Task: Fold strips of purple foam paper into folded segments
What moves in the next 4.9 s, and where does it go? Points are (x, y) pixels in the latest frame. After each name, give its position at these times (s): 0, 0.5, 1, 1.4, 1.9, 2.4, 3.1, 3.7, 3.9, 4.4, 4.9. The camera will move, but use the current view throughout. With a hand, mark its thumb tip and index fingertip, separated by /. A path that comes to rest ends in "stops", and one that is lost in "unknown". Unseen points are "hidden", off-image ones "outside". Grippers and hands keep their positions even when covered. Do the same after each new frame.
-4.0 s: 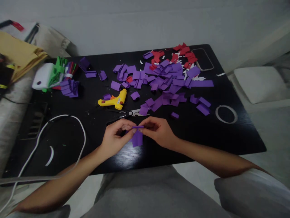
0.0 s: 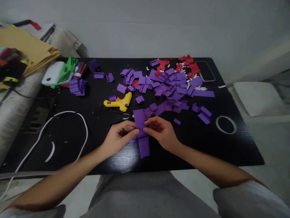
purple foam paper strip: (142, 133) (140, 140) (140, 140) (140, 144) (139, 142) (141, 141) (138, 130) (139, 132) (141, 133) stops
left hand: (138, 131)/(139, 130) (137, 131)/(138, 130) (136, 131)/(139, 128) (139, 133)/(139, 135) (139, 132)/(138, 134) (136, 129)/(135, 132) (135, 125)/(134, 125) (136, 127)/(133, 125) (137, 129)/(135, 125) (136, 131)/(137, 125) (135, 129)/(136, 126)
right hand: (143, 130)/(146, 125) (142, 133)/(143, 129) (140, 132)/(141, 133) (140, 135)/(142, 136) (141, 134)/(143, 133) (141, 131)/(144, 132) (142, 133)/(143, 121) (140, 133)/(141, 130) (141, 133)/(144, 126) (141, 132)/(143, 127) (140, 135)/(141, 130)

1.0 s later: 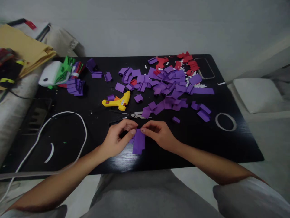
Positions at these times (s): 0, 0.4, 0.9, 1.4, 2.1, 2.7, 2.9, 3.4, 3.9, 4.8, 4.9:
purple foam paper strip: (139, 139) (140, 143) (139, 141) (140, 140) (137, 129) (138, 131) (140, 133) (142, 134) (139, 134) (140, 131) (141, 131)
left hand: (135, 130)/(138, 127) (139, 132)/(139, 134) (138, 131)/(137, 133) (135, 129)/(134, 131) (134, 124)/(133, 125) (135, 126)/(132, 124) (136, 128)/(135, 125) (136, 131)/(136, 124) (134, 128)/(135, 126) (133, 135)/(139, 133) (135, 136)/(139, 134)
right hand: (139, 131)/(140, 132) (140, 134)/(141, 135) (140, 133)/(143, 132) (140, 130)/(143, 131) (141, 132)/(142, 120) (140, 132)/(140, 129) (140, 132)/(143, 125) (140, 131)/(142, 126) (139, 134)/(141, 129) (143, 130)/(142, 127) (144, 130)/(143, 128)

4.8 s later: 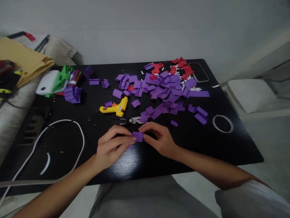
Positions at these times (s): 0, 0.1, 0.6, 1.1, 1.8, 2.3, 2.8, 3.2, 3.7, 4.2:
purple foam paper strip: (138, 137) (139, 138) (138, 143) (139, 140) (139, 137) stops
right hand: (141, 136)/(140, 133) (142, 135)/(141, 134) (139, 144)/(137, 137) (140, 138)/(139, 136) stops

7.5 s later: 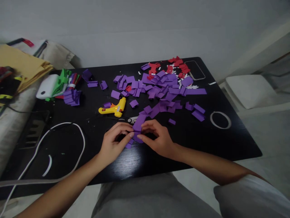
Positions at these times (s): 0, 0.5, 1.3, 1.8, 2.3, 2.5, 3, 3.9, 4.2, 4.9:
purple foam paper strip: (138, 130) (136, 134) (137, 140) (136, 146) (137, 148) (134, 145) (137, 146) (136, 135) stops
left hand: (133, 134)/(133, 132) (133, 134)/(134, 132) (134, 137)/(133, 138) (134, 141)/(132, 144) (134, 144)/(133, 146) (133, 141)/(131, 143) (134, 142)/(131, 145) (131, 135)/(134, 123) (130, 131)/(128, 137) (130, 129)/(128, 129)
right hand: (138, 137)/(140, 127) (138, 134)/(137, 132) (136, 138)/(136, 136) (136, 143)/(137, 143) (139, 145)/(140, 144) (141, 140)/(142, 139) (136, 141)/(138, 142) (137, 134)/(135, 127) (135, 137)/(134, 135) (136, 140)/(139, 138)

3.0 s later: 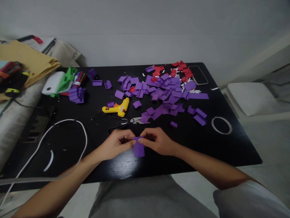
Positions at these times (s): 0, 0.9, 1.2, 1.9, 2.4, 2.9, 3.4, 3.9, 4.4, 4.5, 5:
purple foam paper strip: (139, 146) (138, 136) (136, 137) (137, 135) (138, 139) (139, 131) (140, 132) (140, 133) (140, 135) (139, 135) (139, 138)
left hand: (136, 142)/(133, 145) (133, 135)/(137, 123) (132, 131)/(130, 137) (133, 129)/(131, 129) (134, 137)/(134, 135) (130, 136)/(132, 121) (133, 134)/(134, 125) (132, 132)/(129, 119) (134, 133)/(132, 131) (134, 133)/(134, 132) (137, 136)/(137, 132)
right hand: (138, 141)/(140, 142) (140, 135)/(138, 127) (137, 137)/(136, 135) (138, 140)/(141, 139) (141, 140)/(140, 134) (143, 134)/(142, 126) (142, 134)/(142, 125) (141, 137)/(144, 128) (139, 137)/(139, 130) stops

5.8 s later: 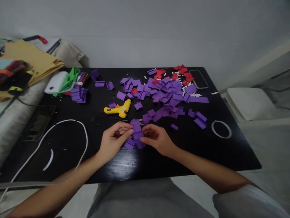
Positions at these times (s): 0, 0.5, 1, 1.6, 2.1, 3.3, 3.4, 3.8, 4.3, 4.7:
left hand: (134, 131)/(132, 128) (135, 133)/(132, 131) (135, 136)/(134, 133) (138, 138)/(138, 134) (137, 138)/(138, 136) (136, 136)/(136, 132) (136, 136)/(135, 132) (137, 140)/(136, 131) (136, 137)/(142, 131) (138, 141)/(143, 134)
right hand: (139, 141)/(141, 132) (140, 142)/(146, 132) (141, 140)/(141, 136) (141, 140)/(140, 133) (141, 139)/(141, 134) (142, 136)/(142, 128) (142, 137)/(143, 126) (145, 132)/(147, 119) (143, 135)/(142, 126) (144, 131)/(147, 120)

